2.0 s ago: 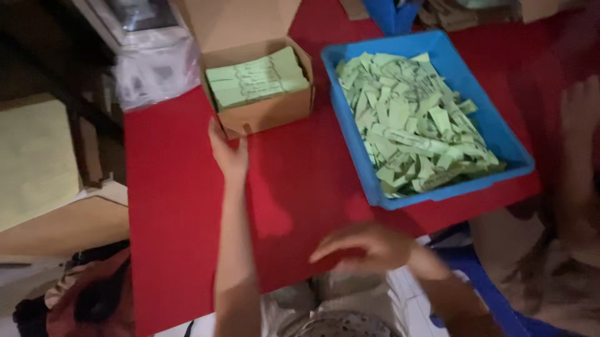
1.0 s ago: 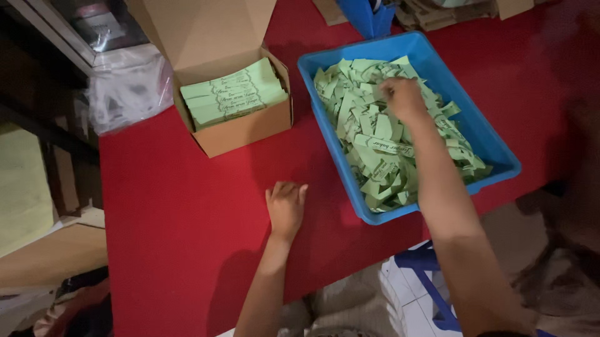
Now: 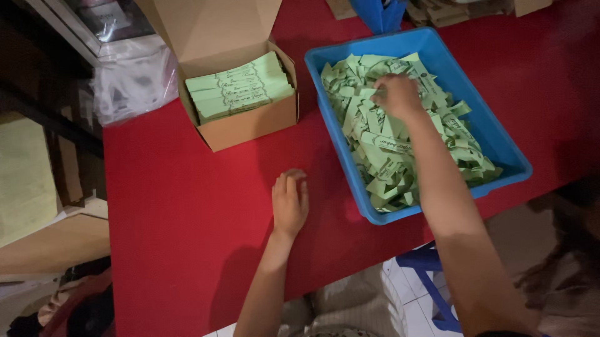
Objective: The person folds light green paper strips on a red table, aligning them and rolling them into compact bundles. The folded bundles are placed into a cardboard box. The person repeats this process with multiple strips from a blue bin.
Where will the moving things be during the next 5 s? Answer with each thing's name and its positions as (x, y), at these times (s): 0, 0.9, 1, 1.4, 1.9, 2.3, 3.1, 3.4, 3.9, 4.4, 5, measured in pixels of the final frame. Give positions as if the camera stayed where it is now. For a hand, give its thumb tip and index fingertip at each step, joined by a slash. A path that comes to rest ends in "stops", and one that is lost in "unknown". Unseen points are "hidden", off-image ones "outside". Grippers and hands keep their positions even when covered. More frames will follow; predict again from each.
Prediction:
bundle of light green paper strips: hidden (414, 63) (415, 63) (442, 47) (264, 182) (263, 185) (254, 180) (259, 180) (253, 184) (257, 181) (258, 179)
left hand: (302, 182)/(303, 176) (301, 183)/(305, 179) (301, 184)/(304, 179) (295, 183)/(298, 176) (255, 181)/(272, 180) (269, 192)/(270, 185) (258, 186)/(257, 179) (263, 186)/(261, 179) (257, 189)/(253, 179) (264, 189)/(256, 179) (255, 187)/(256, 181)
right hand: (373, 99)/(376, 89) (425, 46)/(430, 46) (433, 42)/(449, 50) (476, 32)/(492, 17) (264, 164)/(268, 154) (272, 174)/(277, 168) (266, 184)/(268, 175) (262, 180)/(268, 174) (271, 179)/(272, 164) (270, 183)/(275, 175) (261, 188)/(265, 173)

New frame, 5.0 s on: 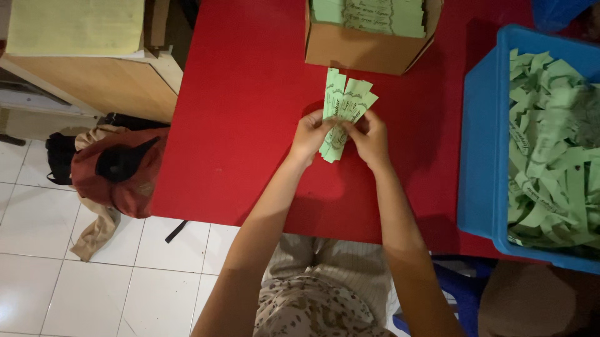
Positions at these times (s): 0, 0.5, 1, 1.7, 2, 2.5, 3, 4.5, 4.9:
left hand: (338, 117)/(339, 111) (340, 118)/(342, 112) (341, 117)/(341, 110) (335, 112)/(339, 113) (334, 112)/(341, 111) (341, 118)/(338, 114) (336, 113)/(339, 114) (321, 120)/(331, 107) (310, 118)/(317, 102)
right hand: (340, 122)/(351, 108) (340, 120)/(351, 109) (343, 120)/(354, 107) (344, 117)/(356, 108) (350, 116)/(358, 113) (337, 117)/(347, 110) (345, 112)/(354, 106) (364, 117)/(354, 107) (367, 125)/(353, 110)

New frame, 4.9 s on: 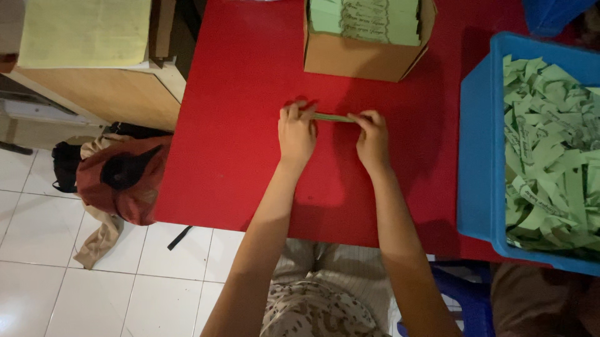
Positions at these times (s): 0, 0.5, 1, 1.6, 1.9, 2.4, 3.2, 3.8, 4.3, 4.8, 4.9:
bundle of light green paper strips: (333, 117) (334, 117) (334, 117) (333, 115) (333, 118) (329, 110) (333, 93) (322, 97) stops
left hand: (308, 124)/(315, 109) (304, 118)/(314, 110) (304, 119)/(313, 107) (306, 119)/(313, 110) (306, 117)/(310, 113) (307, 117)/(300, 83) (304, 88)/(304, 90) (307, 96)/(305, 79) (307, 101)/(305, 87) stops
right hand: (364, 130)/(350, 116) (369, 126)/(355, 112) (369, 125)/(359, 110) (370, 122)/(361, 113) (371, 122)/(363, 113) (369, 121)/(362, 113) (365, 99)/(359, 94) (361, 99)/(357, 96) (360, 105)/(358, 94) (363, 103)/(369, 83) (366, 102)/(373, 80)

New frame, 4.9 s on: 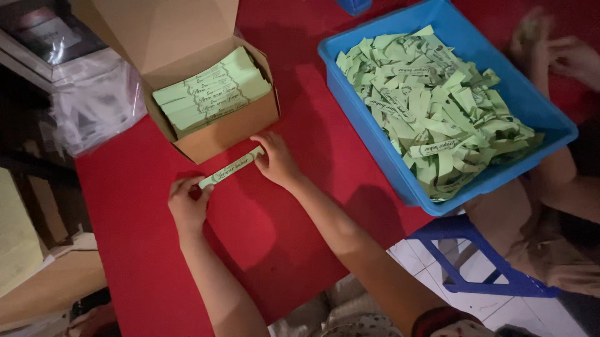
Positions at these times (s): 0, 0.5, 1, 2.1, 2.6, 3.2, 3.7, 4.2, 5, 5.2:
bundle of light green paper strips: hidden hidden (475, 104) (506, 81) (319, 173) (250, 186) (259, 184) (261, 185) (257, 184) (256, 182)
left hand: (213, 188)/(203, 178) (205, 184)/(196, 177) (202, 182)/(200, 177) (210, 182)/(210, 176) (254, 181)/(295, 177) (255, 189)/(251, 179) (258, 186)/(255, 177) stops
right hand: (259, 156)/(250, 138) (265, 164)/(260, 149) (468, 84)/(463, 74) (509, 70)/(522, 72) (328, 214)/(325, 212) (276, 210)/(262, 206) (261, 188)/(264, 173) (262, 181)/(266, 172) stops

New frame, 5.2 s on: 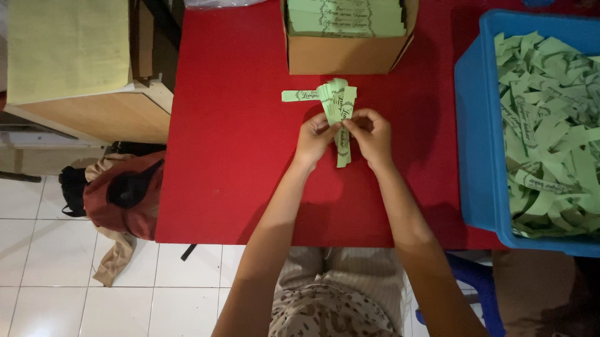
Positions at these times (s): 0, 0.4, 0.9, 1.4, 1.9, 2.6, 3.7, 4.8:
right hand: (344, 120)/(352, 116) (354, 114)/(359, 114) (349, 116)/(353, 114) (352, 114)/(360, 104) (369, 110)/(374, 104) (352, 118)/(356, 113) (353, 117)/(356, 110) (373, 114)/(372, 103)

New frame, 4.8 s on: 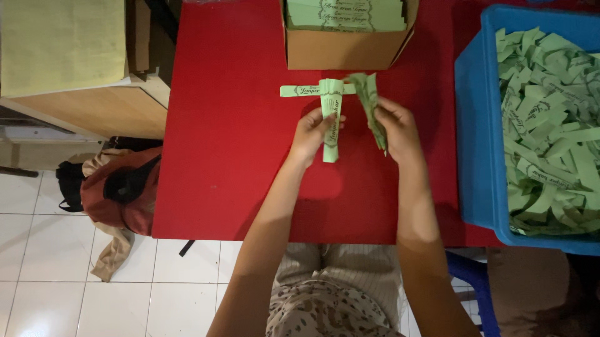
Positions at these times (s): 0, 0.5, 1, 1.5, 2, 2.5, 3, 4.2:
left hand: (333, 114)/(336, 109) (336, 118)/(339, 123) (350, 132)/(345, 125) (343, 125)/(339, 115) (324, 112)/(331, 111) (327, 109)/(330, 105) (329, 109)/(329, 105) (338, 117)/(335, 107)
right hand: (372, 110)/(372, 100) (354, 130)/(350, 129) (353, 125)/(354, 122) (360, 104)/(356, 106) (360, 110)/(362, 108) (344, 126)/(342, 121) (348, 131)/(348, 122) (341, 117)/(344, 110)

